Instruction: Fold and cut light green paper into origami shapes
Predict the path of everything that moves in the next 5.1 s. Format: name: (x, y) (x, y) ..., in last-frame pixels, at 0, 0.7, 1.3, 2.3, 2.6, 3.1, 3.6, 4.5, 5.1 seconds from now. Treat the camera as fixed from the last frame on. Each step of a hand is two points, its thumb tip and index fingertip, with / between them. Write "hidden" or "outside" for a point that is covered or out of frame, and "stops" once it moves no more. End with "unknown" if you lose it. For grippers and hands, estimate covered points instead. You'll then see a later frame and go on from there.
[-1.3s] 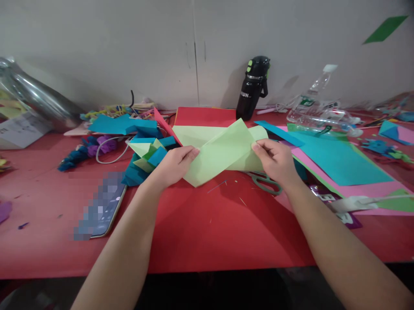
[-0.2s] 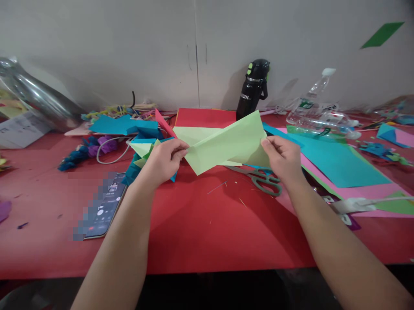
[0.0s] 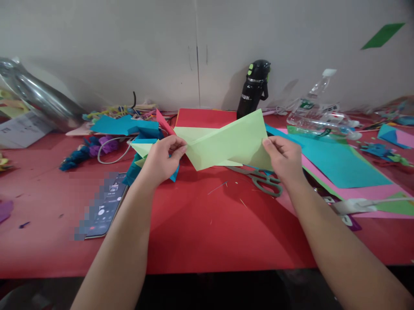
light green paper sheet: (232, 146) (221, 167) (217, 186) (218, 212) (222, 200) (231, 186) (242, 173) (233, 175) (242, 223)
left hand: (187, 148)/(186, 149) (191, 160)/(187, 166) (209, 161)/(206, 169) (221, 175)/(221, 179) (216, 175)/(215, 179) (201, 176)/(201, 179) (196, 171)/(193, 175) (197, 156)/(197, 161) (215, 175)/(218, 184)
right hand: (265, 140)/(261, 148) (249, 159)/(257, 171) (238, 176)/(252, 186) (225, 173)/(227, 179) (235, 163)/(237, 170) (248, 152)/(248, 159) (258, 145)/(259, 151) (252, 149)/(251, 155) (223, 181)/(221, 186)

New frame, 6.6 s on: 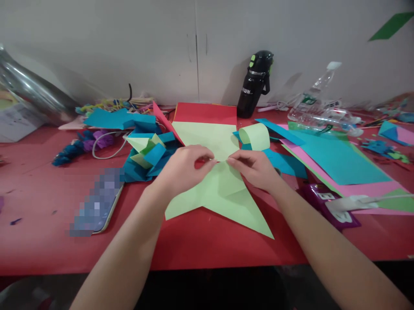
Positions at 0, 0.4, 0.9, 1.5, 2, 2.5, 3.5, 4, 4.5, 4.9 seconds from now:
light green paper sheet: (221, 193) (218, 195) (241, 166) (225, 146) (211, 166) (205, 213) (219, 198) (207, 206) (206, 208) (205, 209)
left hand: (212, 160)/(212, 163) (214, 165)/(215, 170) (194, 160)/(193, 163) (221, 157)/(219, 143) (214, 162)/(208, 130) (223, 185)/(225, 166) (206, 197)/(216, 164) (189, 191)/(201, 181) (203, 162)/(200, 165) (203, 162)/(201, 166)
right hand: (229, 160)/(231, 168) (229, 161)/(229, 167) (259, 139)/(256, 142) (254, 137)/(252, 143) (233, 155)/(230, 148) (233, 157)/(215, 162) (236, 160)/(237, 160) (226, 174)/(222, 161) (224, 168)/(234, 173) (226, 167)/(239, 171)

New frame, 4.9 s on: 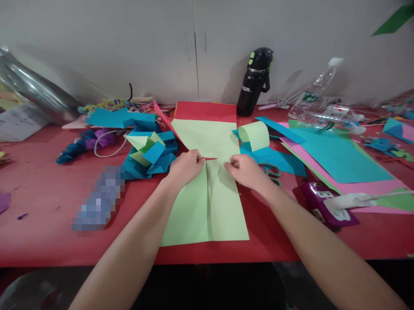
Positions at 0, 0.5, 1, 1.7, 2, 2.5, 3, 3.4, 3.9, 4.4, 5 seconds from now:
light green paper sheet: (204, 207) (201, 206) (199, 207) (200, 208) (199, 207) (202, 198) (205, 186) (203, 188) (203, 190) (207, 179) (205, 178)
left hand: (202, 161)/(200, 164) (202, 161)/(200, 164) (203, 161)/(200, 165) (204, 162)/(201, 166) (204, 163)/(201, 166) (202, 162)/(199, 164) (207, 164)/(205, 165) stops
right hand: (225, 165)/(237, 169) (224, 171)/(236, 174) (220, 170)/(235, 177) (220, 174)/(233, 186) (225, 179)/(235, 189) (228, 173)/(237, 183) (229, 162)/(245, 168) (228, 167)/(242, 177) (232, 177)/(239, 186) (228, 165)/(236, 174) (229, 165)/(244, 174)

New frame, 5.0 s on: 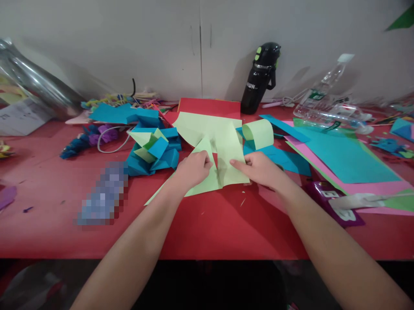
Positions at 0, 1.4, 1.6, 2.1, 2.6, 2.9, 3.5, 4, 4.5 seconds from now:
light green paper sheet: (208, 175) (204, 165) (204, 164) (203, 165) (200, 166) (200, 166) (201, 176) (212, 161) (229, 148)
light green paper strip: hidden hidden hidden hidden (235, 160) (245, 130) (221, 121) stops
left hand: (209, 163)/(207, 167) (217, 180)/(211, 179) (216, 180)/(211, 179) (219, 185)/(211, 179) (216, 184)/(210, 178) (218, 183)/(211, 179) (196, 161)/(193, 157) (202, 141)/(196, 152) (240, 186)/(218, 131)
right hand: (232, 163)/(248, 172) (235, 172)/(244, 182) (237, 174)/(248, 184) (235, 180)/(250, 191) (244, 183)/(260, 193) (250, 146)/(254, 154) (240, 151)/(240, 153) (228, 163)/(228, 166) (234, 149)/(243, 160)

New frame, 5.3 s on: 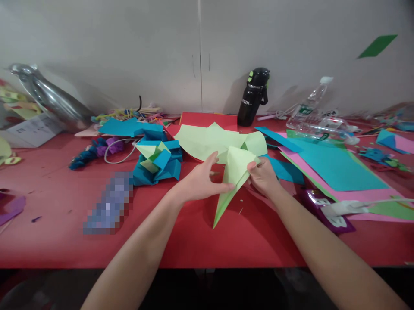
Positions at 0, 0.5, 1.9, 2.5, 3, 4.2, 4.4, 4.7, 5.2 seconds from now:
light green paper sheet: (233, 177) (229, 182) (224, 165) (214, 176) (234, 178) (235, 162) (230, 155) (221, 169) (210, 152)
right hand: (247, 164)/(247, 175) (242, 168)/(247, 176) (246, 162)/(242, 156) (238, 159)/(229, 159) (238, 154)/(236, 154) (236, 158)/(235, 151) (230, 166)/(229, 157) (223, 179)/(222, 164) (227, 172)/(224, 167)

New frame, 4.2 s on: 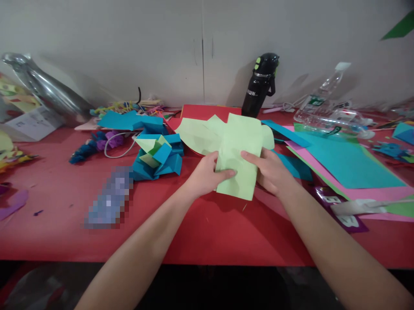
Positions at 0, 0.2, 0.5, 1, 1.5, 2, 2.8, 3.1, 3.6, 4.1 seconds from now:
light green paper sheet: (239, 157) (234, 150) (224, 164) (212, 145) (231, 176) (241, 194) stops
left hand: (239, 171)/(234, 160) (236, 164)/(230, 155) (217, 146)/(209, 139) (199, 136)/(185, 129) (213, 142)/(207, 138) (227, 151)/(223, 148) (223, 145)/(224, 150) stops
right hand: (241, 153)/(239, 145) (234, 161)/(233, 151) (226, 175)/(225, 158) (231, 167)/(227, 162) (230, 172)/(227, 166) (235, 159)/(232, 156) stops

